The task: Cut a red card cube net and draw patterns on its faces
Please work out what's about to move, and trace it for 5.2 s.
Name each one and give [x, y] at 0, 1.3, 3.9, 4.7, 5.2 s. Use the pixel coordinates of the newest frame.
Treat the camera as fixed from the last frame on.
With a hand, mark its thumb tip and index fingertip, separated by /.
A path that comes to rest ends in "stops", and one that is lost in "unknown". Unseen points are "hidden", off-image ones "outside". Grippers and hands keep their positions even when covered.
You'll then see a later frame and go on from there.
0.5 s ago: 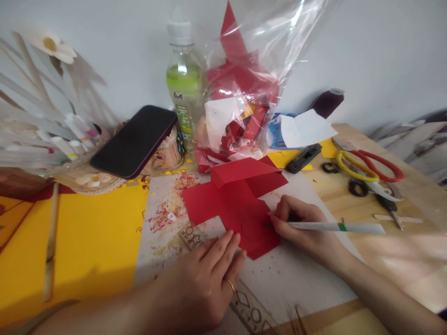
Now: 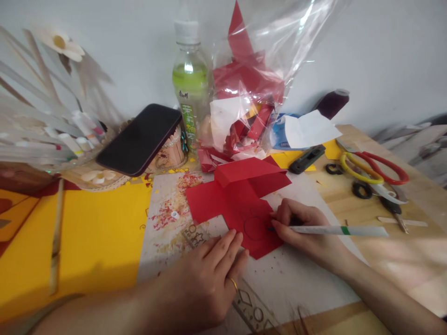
white marker with green band: [332, 230] [350, 233] [278, 250] [278, 255] [281, 252]
left hand: [239, 279]/[245, 254] [238, 271]/[243, 252] [231, 266]/[244, 248] [231, 266]/[242, 247] [233, 270]/[243, 249]
right hand: [273, 221]/[291, 230] [287, 220]/[306, 225] [262, 236]/[273, 251] [264, 240]/[274, 254] [266, 237]/[278, 251]

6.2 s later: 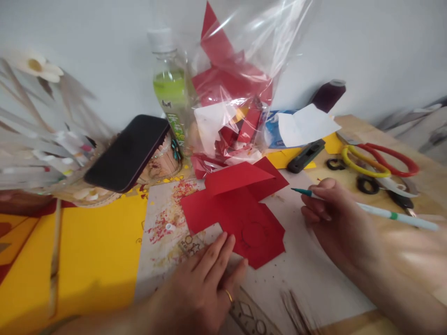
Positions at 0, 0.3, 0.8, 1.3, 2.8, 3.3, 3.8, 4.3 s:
white marker with green band: [367, 208] [366, 205] [339, 234] [323, 235] [327, 234] [327, 234] [337, 226] [330, 236]
right hand: [309, 189]/[331, 203] [314, 186]/[337, 202] [282, 227]/[302, 233] [276, 227]/[292, 235] [276, 228]/[294, 236] [278, 226]/[294, 234] [283, 222]/[303, 230] [278, 231]/[295, 238]

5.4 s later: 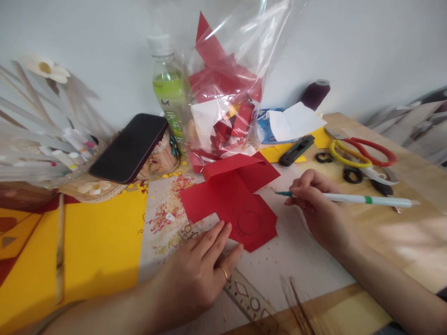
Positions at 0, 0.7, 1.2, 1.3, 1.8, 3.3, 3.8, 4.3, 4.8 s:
red card cube net: [230, 195] [231, 197] [241, 183] [242, 184] [233, 194] [227, 188] [235, 196] [239, 205] [244, 217]
white marker with green band: [346, 198] [306, 213] [333, 214] [337, 217] [363, 232] [326, 220] [440, 212] [309, 171] [307, 186]
left hand: [227, 264]/[240, 247] [226, 266]/[241, 247] [203, 231]/[231, 216] [196, 212]/[223, 192] [163, 155]/[145, 118] [207, 187]/[202, 180] [208, 204]/[211, 191] [210, 206]/[215, 199] [214, 217]/[219, 208]
right hand: [289, 187]/[302, 197] [269, 199]/[266, 196] [283, 194]/[284, 197] [286, 195]/[287, 198] [298, 198]/[300, 198] [294, 192]/[279, 197] [349, 156]/[325, 162] [281, 162]/[277, 162] [278, 173]/[280, 173]

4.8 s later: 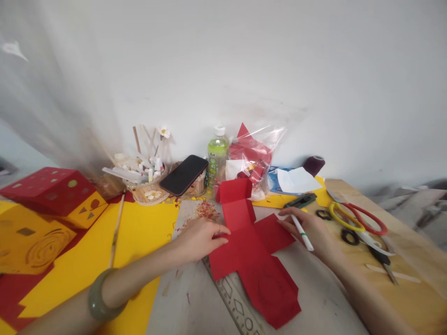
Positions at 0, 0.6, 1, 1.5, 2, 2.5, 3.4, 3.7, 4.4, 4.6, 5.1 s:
white marker with green band: [301, 232] [271, 219] [275, 222] [282, 229] stops
left hand: [225, 239]/[230, 234] [227, 240]/[235, 239] [218, 244]/[231, 244] [221, 245]/[234, 240] [221, 245]/[237, 239] [221, 244]/[237, 239] [220, 246]/[237, 239] [219, 246]/[238, 238] [217, 244]/[238, 238] stops
right hand: [279, 216]/[282, 217] [246, 220]/[260, 228] [251, 218]/[259, 230] [254, 229]/[266, 234] [254, 230]/[266, 236] [253, 231]/[265, 236] [254, 229]/[266, 235] stops

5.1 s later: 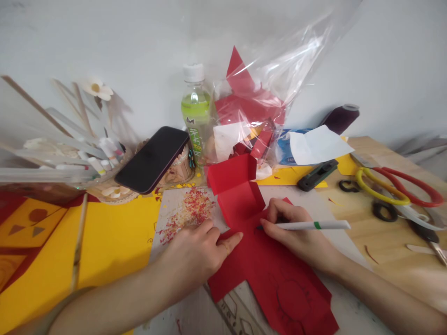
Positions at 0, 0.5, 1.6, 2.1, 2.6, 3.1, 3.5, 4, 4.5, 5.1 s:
white marker with green band: [304, 226] [307, 226] [308, 225] [308, 225] [308, 224] [311, 225] [307, 230] [308, 231] [318, 216] [306, 237]
right hand: [264, 220]/[281, 229] [265, 219]/[281, 229] [267, 221]/[283, 229] [270, 222]/[285, 228] [272, 225]/[287, 230] [273, 229]/[288, 233] [273, 235]/[288, 237] [272, 239]/[289, 241] [267, 212]/[287, 219] [260, 227]/[281, 238]

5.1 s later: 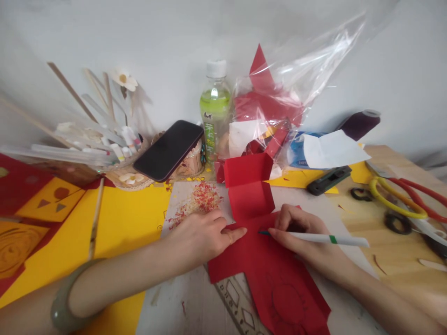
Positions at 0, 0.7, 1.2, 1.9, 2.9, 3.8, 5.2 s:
white marker with green band: [314, 238] [308, 242] [316, 243] [306, 242] [305, 243] [306, 246] [318, 246]
right hand: [268, 225]/[288, 237] [266, 229]/[282, 241] [271, 227]/[290, 239] [263, 230]/[280, 241] [263, 232]/[280, 242] [263, 236]/[281, 246] [274, 243]/[293, 248]

